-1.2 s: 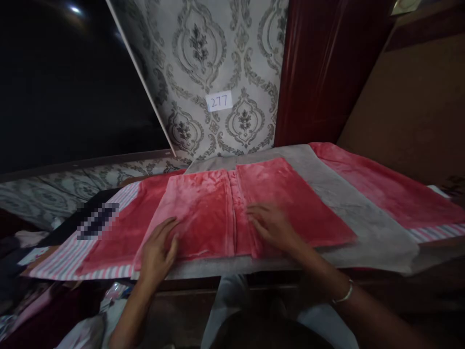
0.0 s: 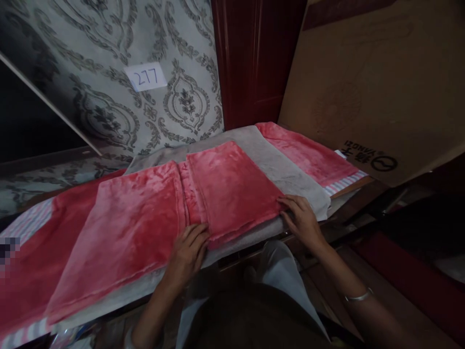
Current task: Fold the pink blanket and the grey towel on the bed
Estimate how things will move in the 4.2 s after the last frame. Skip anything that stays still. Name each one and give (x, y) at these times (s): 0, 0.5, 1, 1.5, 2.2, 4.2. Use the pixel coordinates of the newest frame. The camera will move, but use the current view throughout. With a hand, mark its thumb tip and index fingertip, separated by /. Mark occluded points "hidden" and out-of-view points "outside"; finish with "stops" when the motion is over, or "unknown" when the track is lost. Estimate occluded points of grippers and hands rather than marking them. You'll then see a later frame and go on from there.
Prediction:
right hand: (282, 210)/(276, 201) (289, 209)/(283, 209) (289, 213)/(283, 211) (266, 217)/(259, 217) (269, 216)/(261, 215) (222, 247)/(205, 223)

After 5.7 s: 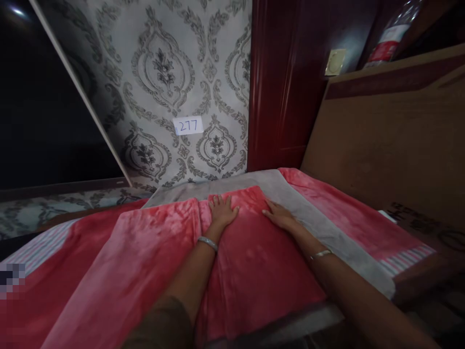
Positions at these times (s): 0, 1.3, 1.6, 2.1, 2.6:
pink fleece blanket: (212, 257) (207, 271) stops
left hand: (239, 207)/(229, 197) (254, 270)/(249, 239) (253, 271)/(249, 240) (254, 271)/(249, 240) (224, 243)/(219, 222)
right hand: (263, 210)/(264, 200) (305, 254)/(298, 236) stops

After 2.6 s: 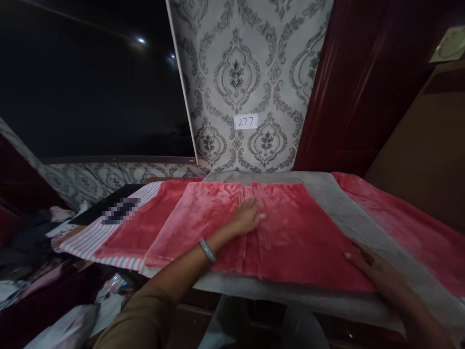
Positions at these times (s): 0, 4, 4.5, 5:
left hand: (263, 216)/(260, 201) (242, 216)/(241, 205) unknown

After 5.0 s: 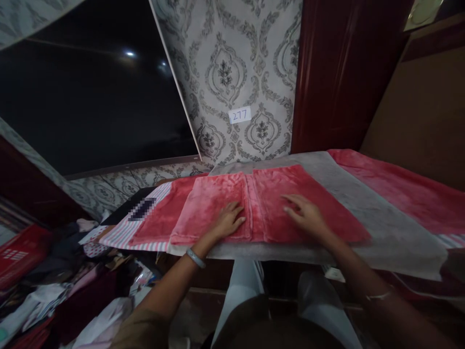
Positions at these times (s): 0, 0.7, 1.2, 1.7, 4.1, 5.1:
pink fleece blanket: (254, 206) (254, 206) (252, 206) (261, 204) (296, 199) (294, 198)
left hand: (244, 219)/(244, 209) (206, 212)/(207, 205) (188, 213)/(185, 215) (204, 186)/(204, 182) (260, 223)/(274, 208) (267, 227)/(278, 216)
right hand: (287, 208)/(281, 199) (252, 225)/(241, 214) (253, 225)/(242, 215) (243, 203)/(240, 188) (340, 200)/(329, 190) (346, 202)/(342, 193)

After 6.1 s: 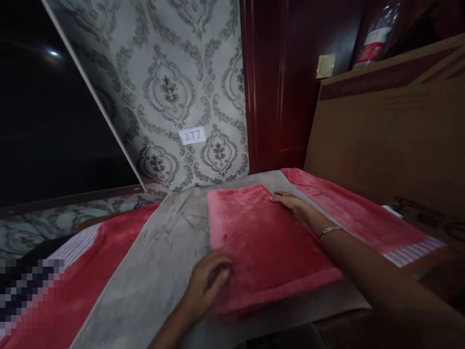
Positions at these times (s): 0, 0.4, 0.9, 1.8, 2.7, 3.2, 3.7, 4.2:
pink fleece blanket: (263, 244) (263, 245) (260, 243) (262, 245) (263, 245) (257, 239) stops
left hand: (227, 270)/(234, 265) (219, 190)/(219, 190) (222, 193)/(216, 198) (220, 199)/(217, 202) (227, 202)/(221, 193) (234, 219)/(232, 209) (214, 227)/(208, 222) (222, 234)/(208, 219)
right hand: (269, 198)/(270, 193) (265, 194)/(263, 184) (271, 200)/(270, 191) (271, 202)/(270, 196) (271, 203)/(271, 196) (271, 202)/(271, 196) (272, 201)/(276, 198) (271, 201)/(276, 201)

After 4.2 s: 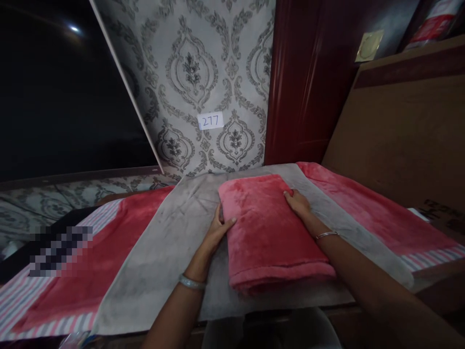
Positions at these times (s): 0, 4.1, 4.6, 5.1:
pink fleece blanket: (269, 227) (236, 252) (251, 249) (250, 249)
right hand: (284, 192)/(289, 193) (265, 198)/(264, 197) (275, 205)/(272, 205) (289, 215)/(292, 216)

